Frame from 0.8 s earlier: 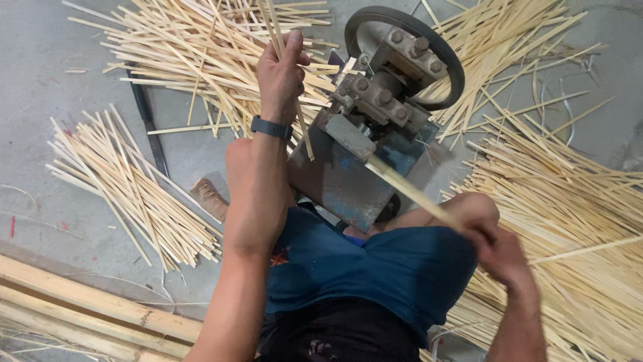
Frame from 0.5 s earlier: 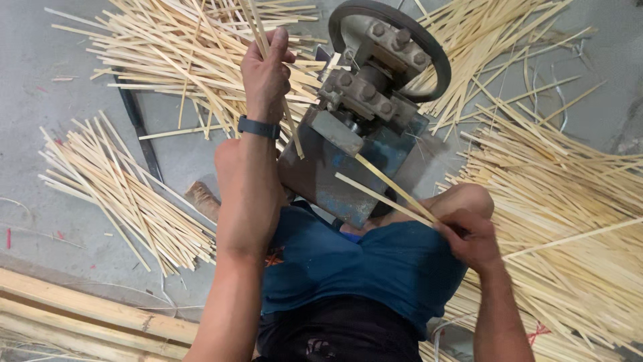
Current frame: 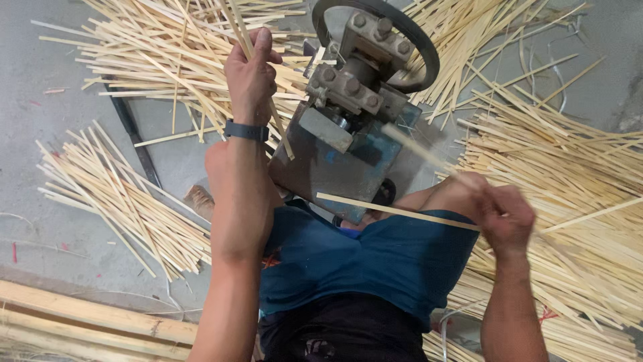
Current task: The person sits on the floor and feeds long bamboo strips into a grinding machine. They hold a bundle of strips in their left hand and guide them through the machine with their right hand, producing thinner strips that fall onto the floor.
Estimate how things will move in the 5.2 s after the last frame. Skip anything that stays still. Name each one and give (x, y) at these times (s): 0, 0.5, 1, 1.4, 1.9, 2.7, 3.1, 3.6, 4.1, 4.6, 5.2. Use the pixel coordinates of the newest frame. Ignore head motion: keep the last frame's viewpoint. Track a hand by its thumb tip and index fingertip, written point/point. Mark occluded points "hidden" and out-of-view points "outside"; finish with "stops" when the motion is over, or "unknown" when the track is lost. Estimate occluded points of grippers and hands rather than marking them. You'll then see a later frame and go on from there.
bundle of thin bamboo strips: (251, 55) (250, 53) (245, 50) (225, 49) (232, 46) (300, 81) (458, 134) (482, 94) hidden hidden hidden
flat bamboo strip: (440, 164) (409, 138) (287, 56) hidden hidden hidden hidden hidden hidden hidden hidden
flat bamboo strip: (402, 212) (399, 212) (412, 215) (435, 148) (409, 139) hidden hidden hidden hidden hidden hidden
handful of flat bamboo strips: hidden hidden hidden hidden hidden hidden hidden hidden hidden (471, 282) (492, 249)
left hand: (263, 30)/(267, 34) (271, 36)/(274, 49) (259, 33)/(270, 40) (207, 26)/(230, 31) (234, 31)/(241, 18) (291, 57)/(328, 61) (462, 159)/(465, 157) (501, 190)/(479, 150) (473, 209)/(473, 195) (490, 233)/(489, 225) (509, 229)/(513, 229)
right hand: (474, 192)/(478, 187) (442, 160)/(445, 150) (424, 218)/(422, 214) (475, 167)/(476, 167) (444, 160)/(444, 160) (397, 209)/(395, 184) (441, 219)/(426, 211) (458, 149)/(469, 138) (503, 232)/(499, 252) (510, 279)/(506, 285) (511, 276)/(513, 261)

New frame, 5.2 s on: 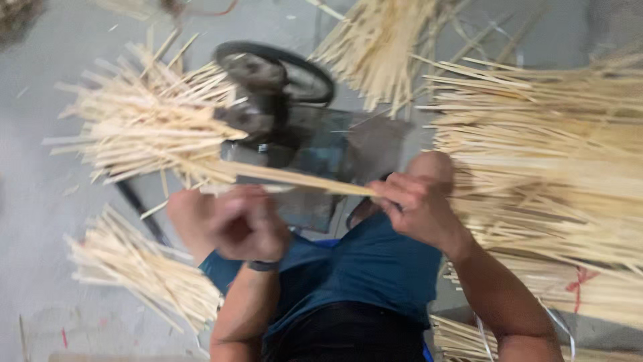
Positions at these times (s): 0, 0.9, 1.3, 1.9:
handful of flat bamboo strips: (347, 188) (299, 181) (276, 177) (291, 166)
flat bamboo strip: hidden (283, 131) (254, 129) hidden
left hand: (255, 196)/(235, 202) (78, 148)/(82, 147) (87, 158)/(92, 161) (96, 144)/(92, 144)
right hand: (381, 198)/(371, 185) (331, 130)/(337, 124) (286, 131)/(290, 120) (315, 153)/(314, 148)

